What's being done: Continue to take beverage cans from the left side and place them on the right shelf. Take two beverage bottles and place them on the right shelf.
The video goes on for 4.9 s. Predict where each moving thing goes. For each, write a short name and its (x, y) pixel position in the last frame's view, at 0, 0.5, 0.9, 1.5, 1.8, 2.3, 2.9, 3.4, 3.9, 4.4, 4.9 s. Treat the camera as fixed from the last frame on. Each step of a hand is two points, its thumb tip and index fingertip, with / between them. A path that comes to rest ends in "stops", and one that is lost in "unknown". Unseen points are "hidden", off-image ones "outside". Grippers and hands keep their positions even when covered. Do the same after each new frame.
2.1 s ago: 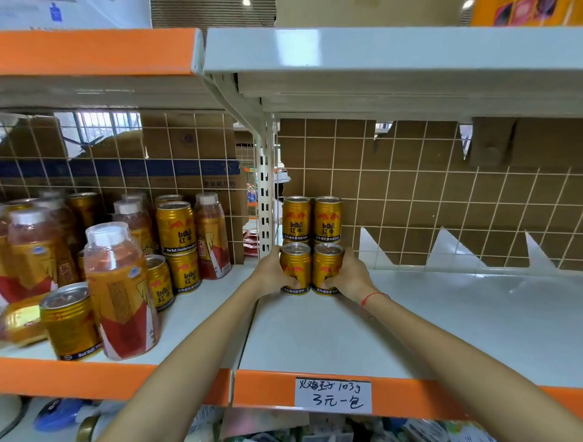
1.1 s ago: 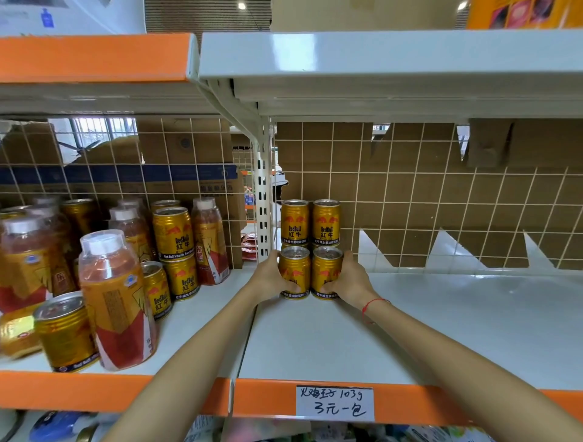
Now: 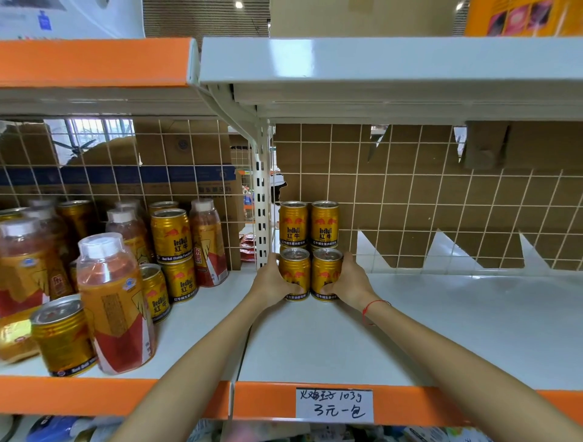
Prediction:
left hand: (306, 290)/(283, 257) (305, 284)/(284, 253) (293, 271)/(283, 253) (220, 286)/(210, 260) (128, 316)/(121, 293) outside outside outside outside outside (22, 295)/(47, 259)
right hand: (316, 289)/(334, 257) (318, 286)/(333, 260) (321, 268)/(315, 251) (274, 279)/(277, 243) (222, 293)/(230, 254) (59, 313)/(89, 265) outside/(21, 261) outside/(30, 260) (36, 327)/(56, 283) (42, 322)/(56, 310) (50, 241)/(69, 236)

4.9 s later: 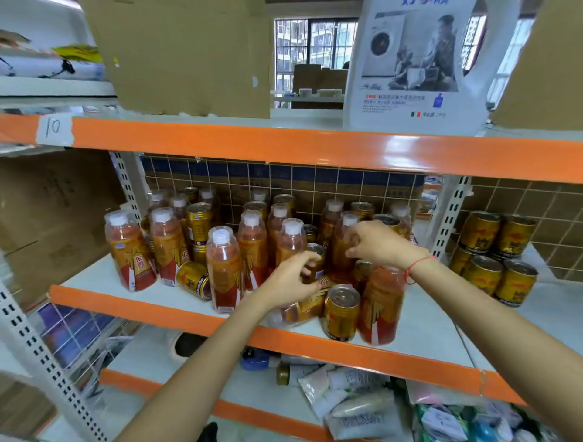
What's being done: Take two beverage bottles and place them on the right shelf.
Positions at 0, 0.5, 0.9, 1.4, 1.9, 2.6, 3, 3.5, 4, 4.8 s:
gold Red Bull can: (341, 313) (342, 313) (341, 313) (341, 313) (343, 314) (341, 315) (340, 313) (341, 313) (341, 312) (483, 342)
gold Red Bull can: (362, 274) (362, 274) (382, 286) (410, 303) (408, 308) (409, 309) (407, 309) (410, 310) (428, 308) (554, 336)
left hand: (321, 284)/(322, 256) (351, 325)/(350, 284) (351, 324)/(349, 286) (348, 330)/(349, 282) (357, 333)/(350, 281) (351, 326)/(359, 289) (356, 328)/(346, 282) (360, 324)/(344, 279) (357, 323)/(348, 278) (506, 356)/(491, 297)
right hand: (345, 248)/(348, 243) (387, 256)/(389, 250) unknown

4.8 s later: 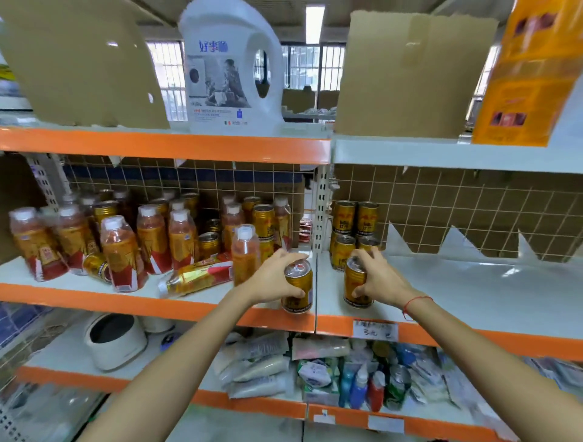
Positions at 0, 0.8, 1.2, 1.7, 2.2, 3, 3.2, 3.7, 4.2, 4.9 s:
gold Red Bull can: (297, 286) (339, 249) (348, 233) (345, 226) stops
gold Red Bull can: (358, 282) (375, 246) (375, 233) (370, 227) stops
left hand: (305, 292)/(306, 254) (345, 250)/(347, 222) (356, 236)/(357, 211) (351, 230)/(345, 199) (355, 228)/(343, 196) (354, 245)/(336, 223) (355, 244)/(335, 224) (355, 244)/(336, 224) (355, 245)/(337, 225) (348, 249)/(339, 239)
right hand: (350, 294)/(352, 255) (369, 250)/(369, 218) (367, 239)/(366, 210) (366, 232)/(371, 204) (365, 235)/(367, 209) (361, 245)/(375, 227) (361, 245)/(375, 228) (362, 246)/(374, 230) (362, 246)/(373, 231) (374, 249)/(376, 251)

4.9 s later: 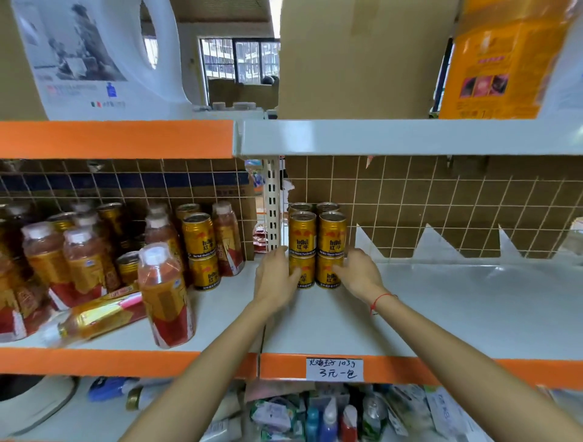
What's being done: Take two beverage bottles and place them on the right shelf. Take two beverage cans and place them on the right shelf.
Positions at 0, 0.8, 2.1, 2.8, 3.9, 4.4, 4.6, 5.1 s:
gold Red Bull can: (62, 224) (62, 224) (62, 224) (62, 224) (62, 224) (62, 224) (62, 224) outside
left hand: (300, 264)/(290, 251) (244, 298)/(230, 274) outside outside outside outside outside (2, 241)/(3, 211)
right hand: (332, 261)/(335, 264) (298, 289)/(296, 262) (60, 339)/(74, 300) (24, 282)/(37, 250) (1, 224)/(21, 204) (23, 210)/(49, 199) (50, 211)/(70, 203) (36, 230)/(68, 212)

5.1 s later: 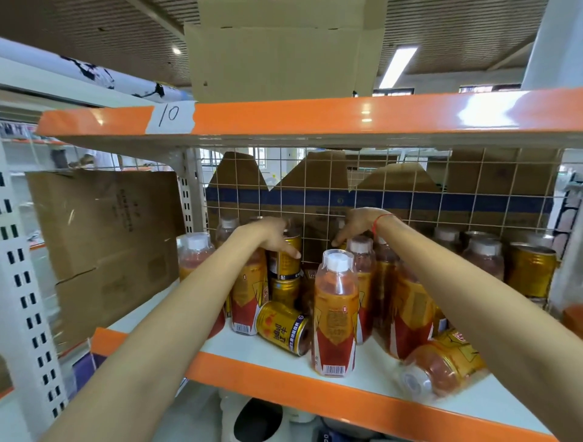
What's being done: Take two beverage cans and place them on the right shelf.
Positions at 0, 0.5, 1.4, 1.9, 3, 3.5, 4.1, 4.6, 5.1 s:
gold Red Bull can: (285, 254) (285, 254) (284, 247) (283, 277) (530, 439) outside outside outside outside
gold Red Bull can: hidden hidden (337, 212) (382, 226) outside outside outside outside outside
left hand: (300, 252)/(285, 221) (300, 255)/(288, 224) (298, 247)/(294, 210) (299, 273)/(297, 237) outside/(553, 362) outside outside outside outside
right hand: (331, 244)/(343, 228) (333, 247)/(343, 237) (334, 188)/(343, 178) (372, 201)/(389, 193) outside outside outside outside outside

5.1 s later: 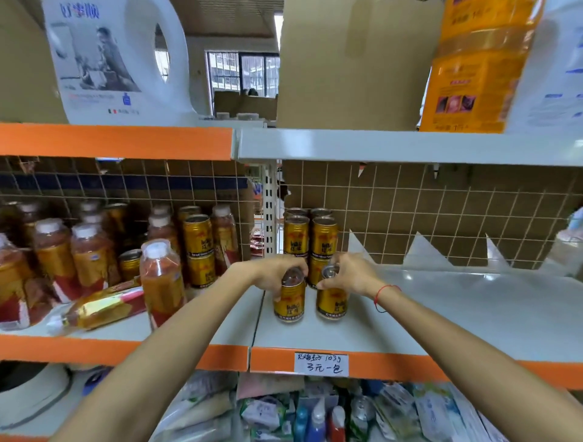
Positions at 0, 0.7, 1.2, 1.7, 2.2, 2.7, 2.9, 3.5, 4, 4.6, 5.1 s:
gold Red Bull can: (290, 295) (294, 297) (294, 296) (295, 289) (295, 284) (294, 284) stops
gold Red Bull can: (332, 293) (327, 295) (328, 294) (325, 289) (323, 285) stops
left hand: (280, 298)/(305, 273) (287, 300)/(310, 271) (312, 306)/(286, 270) (304, 307)/(288, 277) (303, 301)/(285, 273) (302, 300)/(286, 272) (302, 300)/(285, 272) (303, 300)/(286, 273) (304, 300)/(284, 271) (276, 275)/(267, 253) (187, 332)/(174, 304)
right hand: (313, 284)/(328, 270) (308, 287)/(322, 273) (323, 316)/(337, 287) (315, 310)/(333, 282) (312, 302)/(333, 276) (310, 302)/(333, 275) (311, 302)/(333, 274) (311, 301)/(333, 275) (311, 300)/(331, 275) (307, 287)/(312, 262) (247, 322)/(254, 282)

